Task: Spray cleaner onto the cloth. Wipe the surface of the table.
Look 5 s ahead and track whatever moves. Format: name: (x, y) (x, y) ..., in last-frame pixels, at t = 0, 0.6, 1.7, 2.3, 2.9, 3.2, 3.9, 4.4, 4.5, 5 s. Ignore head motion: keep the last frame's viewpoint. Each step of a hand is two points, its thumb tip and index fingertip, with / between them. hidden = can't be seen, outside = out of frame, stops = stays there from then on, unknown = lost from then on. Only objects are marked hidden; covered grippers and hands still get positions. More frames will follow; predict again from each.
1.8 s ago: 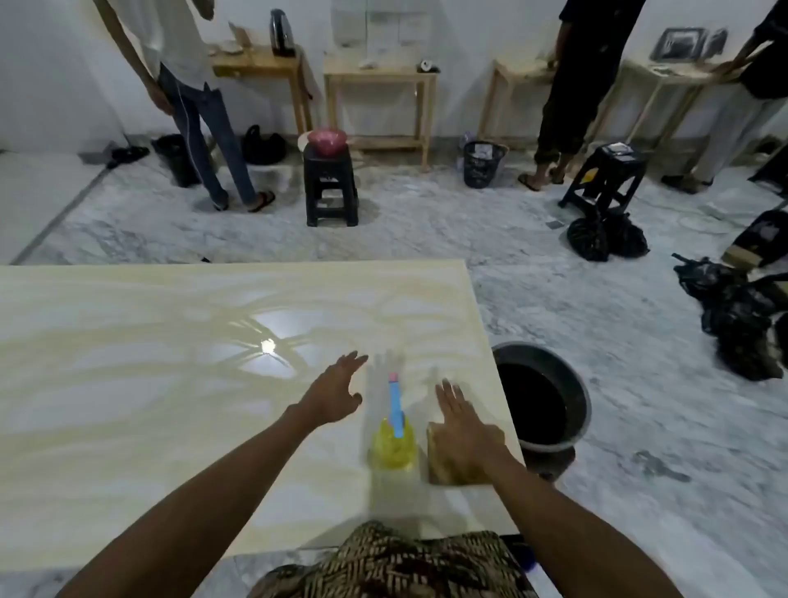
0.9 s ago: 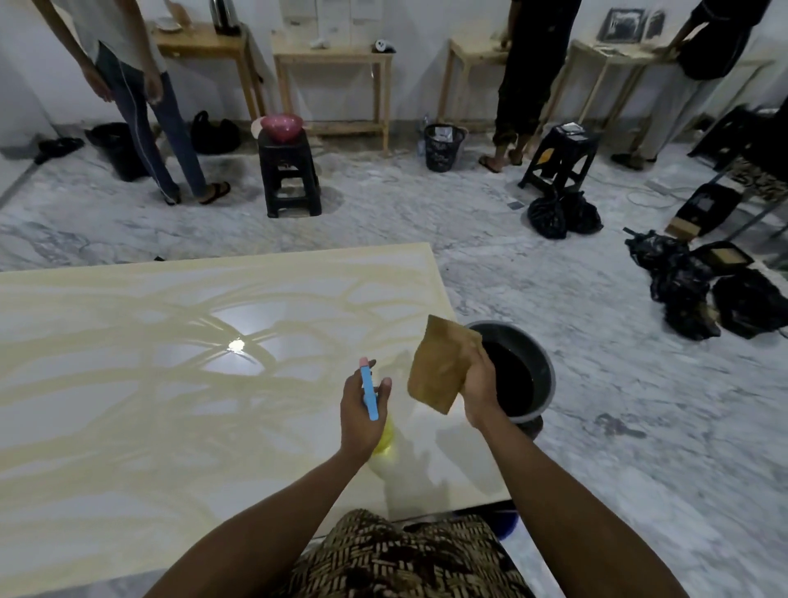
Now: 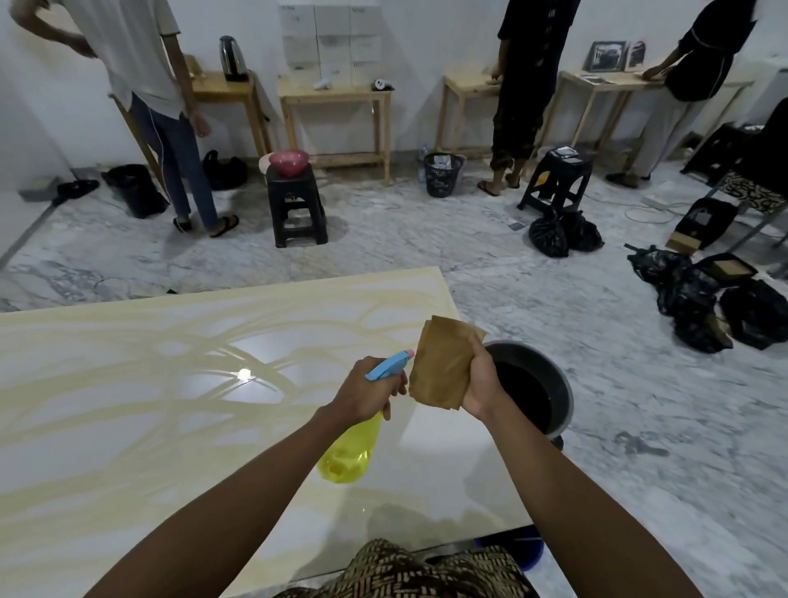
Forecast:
yellow spray bottle with blue trigger: (358, 429) (327, 435) (385, 335) (388, 376) (368, 422) (347, 359) (325, 475) (289, 495) (288, 466) (295, 363)
brown folded cloth: (445, 363) (415, 368) (411, 285) (429, 335) (437, 375) (410, 267) (401, 417) (380, 439) (386, 387) (369, 287)
left hand: (394, 380)/(403, 377) (374, 383)/(377, 396) (400, 289)/(407, 287) (406, 325)/(412, 333) (392, 365)/(404, 351) (363, 311)/(372, 297) (350, 411)/(359, 407) (321, 428)/(334, 416) (319, 401)/(330, 390) (311, 316)/(323, 297)
right hand: (468, 330)/(435, 344) (438, 336)/(407, 348) (401, 296)/(393, 279) (412, 353)/(407, 332) (437, 347)/(434, 364) (397, 267)/(394, 260) (385, 446)/(378, 422) (376, 407)/(374, 421) (382, 359)/(382, 373) (353, 291)/(358, 280)

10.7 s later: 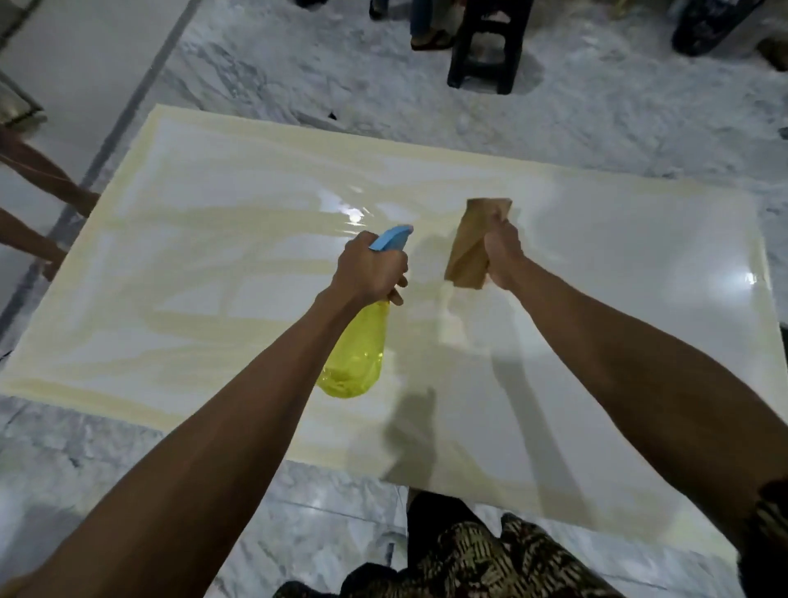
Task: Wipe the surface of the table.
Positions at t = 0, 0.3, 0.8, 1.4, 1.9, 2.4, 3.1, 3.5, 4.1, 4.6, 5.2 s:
yellow spray bottle with blue trigger: (361, 325) (395, 261) (367, 319) (312, 470) (345, 286) (314, 316) (226, 453) (262, 322) (270, 279) (193, 411) (233, 275)
brown folded cloth: (475, 242) (507, 162) (477, 248) (417, 442) (481, 163) (440, 237) (350, 390) (430, 204) (411, 225) (321, 418) (399, 179)
left hand: (400, 263)/(400, 250) (430, 207)/(431, 201) (406, 271)/(410, 262) (356, 422)/(371, 406) (379, 232)/(392, 220) (345, 264)/(358, 252) (269, 399)/(294, 373) (300, 267)/(328, 252) (309, 233)/(331, 222) (237, 369)/(270, 353) (271, 228)/(298, 211)
right hand: (489, 209)/(475, 224) (495, 163)/(500, 153) (451, 267)/(457, 241) (394, 439)/(396, 420) (475, 164)/(476, 162) (410, 247)/(417, 225) (336, 401)/(342, 391) (409, 173)/(425, 176) (386, 241)/(405, 215) (287, 444)/(302, 408) (389, 171)/(394, 167)

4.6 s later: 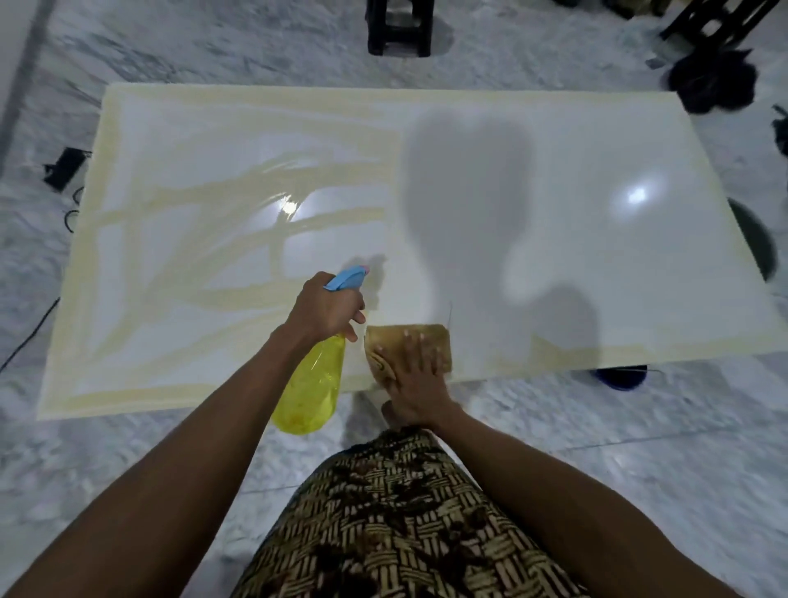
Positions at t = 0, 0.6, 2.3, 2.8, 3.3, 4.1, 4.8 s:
yellow spray bottle with blue trigger: (316, 359) (308, 222) (270, 223) (257, 240) (250, 404) (231, 206) (204, 381)
brown folded cloth: (409, 351) (426, 110) (362, 85) (357, 158) (353, 354) (328, 102) (316, 302)
left hand: (355, 303)/(368, 289) (340, 164)/(355, 147) (293, 158)/(303, 147) (277, 185)/(289, 162) (278, 336)/(292, 321) (244, 143)/(254, 120) (224, 312)/(240, 287)
right hand: (387, 383)/(385, 350) (419, 101)/(414, 101) (355, 81)/(352, 86) (337, 174)/(339, 158) (332, 387)/(329, 365) (315, 110)/(321, 100) (291, 335)/(290, 315)

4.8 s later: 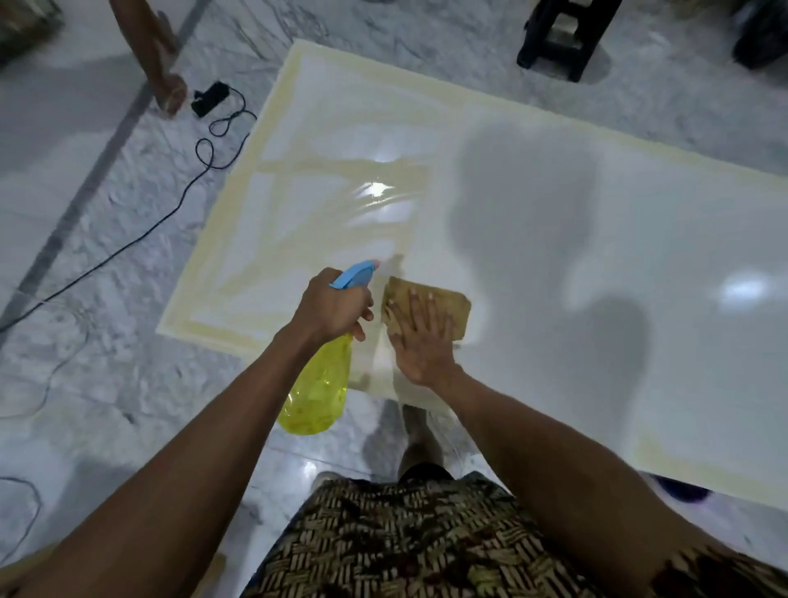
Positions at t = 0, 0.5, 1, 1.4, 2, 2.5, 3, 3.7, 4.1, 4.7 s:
yellow spray bottle with blue trigger: (323, 359) (257, 460) (215, 502) (216, 467) (309, 232) (327, 179) (273, 273) (234, 218) (263, 167) (173, 308)
brown folded cloth: (426, 309) (376, 373) (340, 345) (319, 307) (435, 172) (454, 116) (386, 270) (425, 165) (423, 100) (325, 280)
left hand: (362, 301)/(379, 279) (304, 400)/(329, 364) (259, 434)/(282, 385) (260, 384)/(257, 367) (354, 166)/(360, 167) (363, 122)/(374, 120) (317, 217)/(342, 195) (279, 156)/(312, 137) (295, 112)/(315, 113) (212, 252)/(246, 228)
right hand: (395, 334)/(395, 312) (405, 334)/(381, 340) (370, 303)/(325, 306) (348, 257)/(298, 269) (440, 129)/(428, 153) (426, 117)/(448, 102) (352, 292)/(356, 262) (434, 124)/(420, 148) (402, 96)/(421, 87) (287, 300)/(298, 273)

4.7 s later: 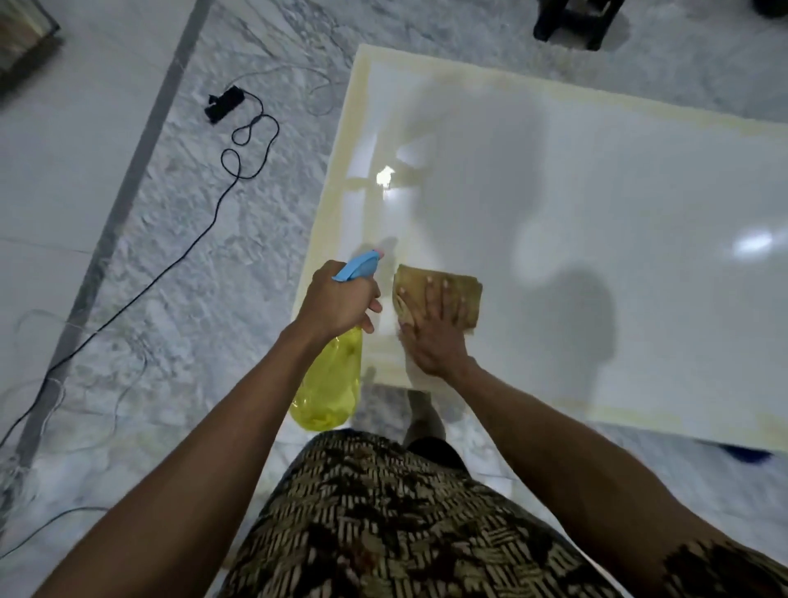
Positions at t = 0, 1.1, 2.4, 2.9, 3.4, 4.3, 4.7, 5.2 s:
yellow spray bottle with blue trigger: (332, 353) (340, 166) (255, 311) (270, 163) (259, 184) (201, 367) (189, 397) (116, 350)
brown folded cloth: (437, 300) (470, 90) (407, 223) (425, 62) (392, 122) (343, 319) (305, 342) (309, 214)
left hand: (367, 293)/(386, 262) (372, 106)/(390, 86) (295, 247)/(311, 231) (297, 105)/(315, 98) (290, 130)/(305, 110) (242, 299)/(268, 272) (240, 336)/(253, 347) (186, 270)/(207, 276)
right hand: (404, 324)/(405, 294) (444, 82)/(449, 83) (418, 186)/(399, 204) (403, 60)/(414, 52) (364, 138)/(372, 124) (309, 343)/(315, 325) (306, 334)/(308, 346) (381, 172)/(319, 171)

